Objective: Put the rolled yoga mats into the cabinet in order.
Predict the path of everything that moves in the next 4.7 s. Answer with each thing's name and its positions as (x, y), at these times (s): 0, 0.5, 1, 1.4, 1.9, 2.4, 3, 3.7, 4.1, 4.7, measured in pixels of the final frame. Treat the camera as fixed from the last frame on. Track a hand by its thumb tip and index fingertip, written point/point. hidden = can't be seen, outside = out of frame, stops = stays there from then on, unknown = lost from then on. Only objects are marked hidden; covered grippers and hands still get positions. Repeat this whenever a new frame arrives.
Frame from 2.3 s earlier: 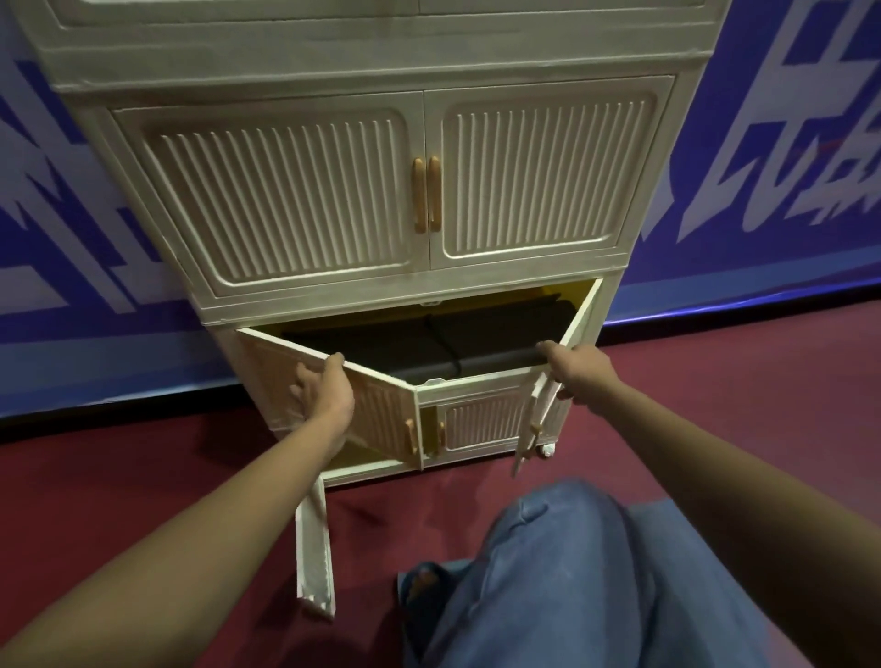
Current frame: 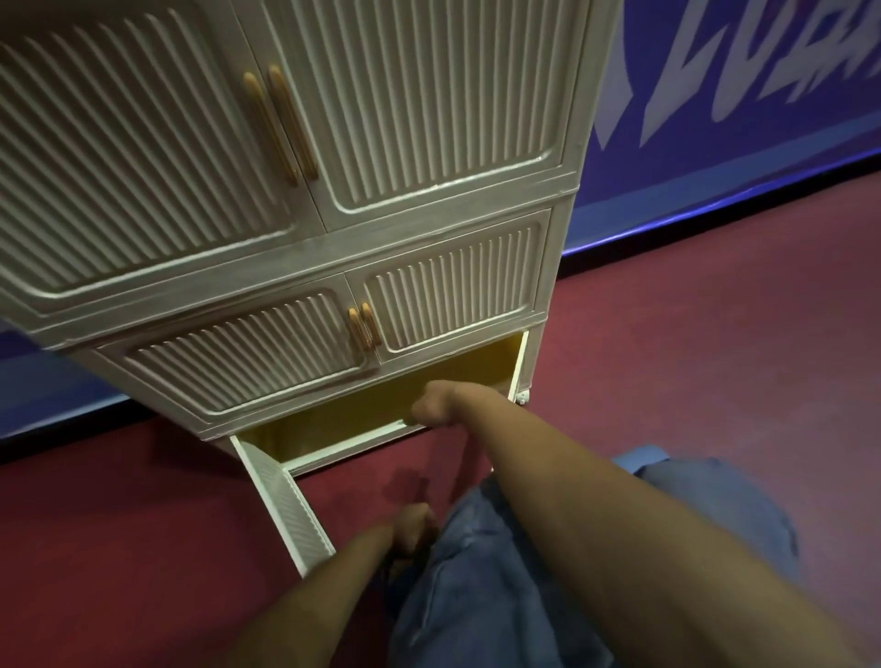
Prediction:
cream ribbed cabinet door: (519, 372) (509, 417) (515, 408) (524, 386) (524, 386) (499, 412) (539, 402) (545, 383) stops
rolled light blue yoga mat: (636, 460) (636, 460) (636, 460) (636, 460) (533, 520) (480, 488) (466, 533) (453, 479) (450, 460) (428, 447)
right hand: (410, 415)/(423, 413) (486, 466)/(496, 456) (481, 489)/(490, 473) (458, 461)/(465, 448) (458, 433)/(462, 422) (487, 446)/(485, 422) (520, 442)/(535, 438) (501, 518)/(500, 465) (496, 546)/(508, 480) (458, 515)/(468, 461)

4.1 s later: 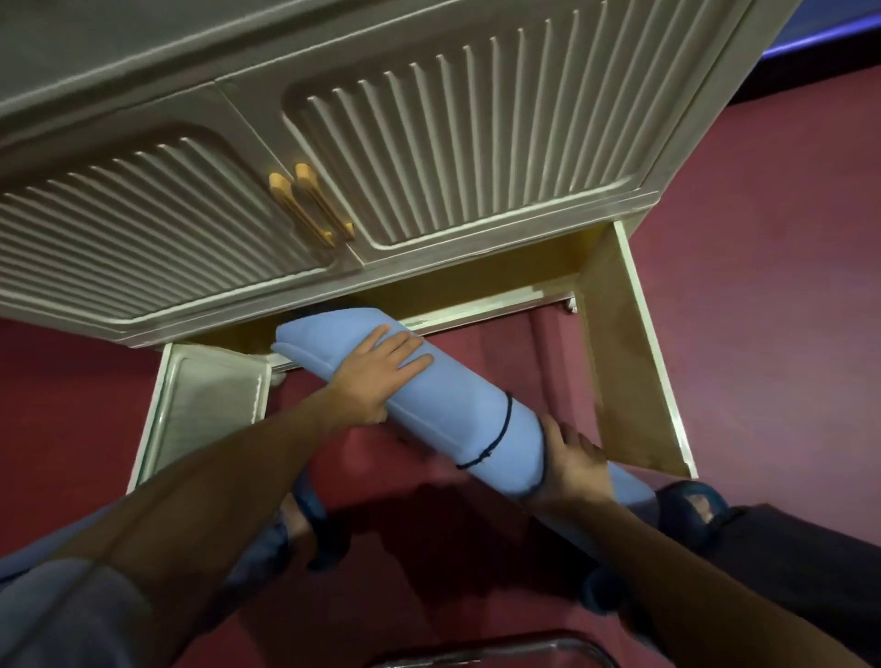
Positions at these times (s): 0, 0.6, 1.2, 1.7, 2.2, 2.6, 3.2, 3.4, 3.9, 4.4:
cream ribbed cabinet door: (204, 406) (204, 406) (204, 406) (204, 406) (204, 406) (204, 406) (204, 406) (204, 406) (204, 406) (210, 429)
cream ribbed cabinet door: (630, 358) (630, 358) (630, 358) (630, 358) (630, 358) (630, 358) (630, 358) (630, 358) (630, 358) (603, 385)
rolled light blue yoga mat: (461, 416) (429, 400) (414, 381) (416, 338) (423, 297) (423, 298) (424, 285) (395, 307) stops
left hand: (364, 427)/(415, 365) (317, 412)/(364, 339) (312, 413)/(351, 342) (353, 395)/(369, 311) (406, 343)/(368, 311) (392, 319)/(362, 315) (368, 310)/(354, 310) (368, 357)/(358, 329) (165, 480)/(89, 436) (184, 551)/(195, 531)
right hand: (511, 509)/(540, 421) (466, 475)/(490, 399) (529, 490)/(536, 486) (571, 409)/(587, 409) (589, 306)/(600, 274) (575, 331)/(572, 305) (487, 366)/(488, 378) (484, 386)/(483, 397) (505, 351)/(517, 332) (607, 416)/(651, 391)

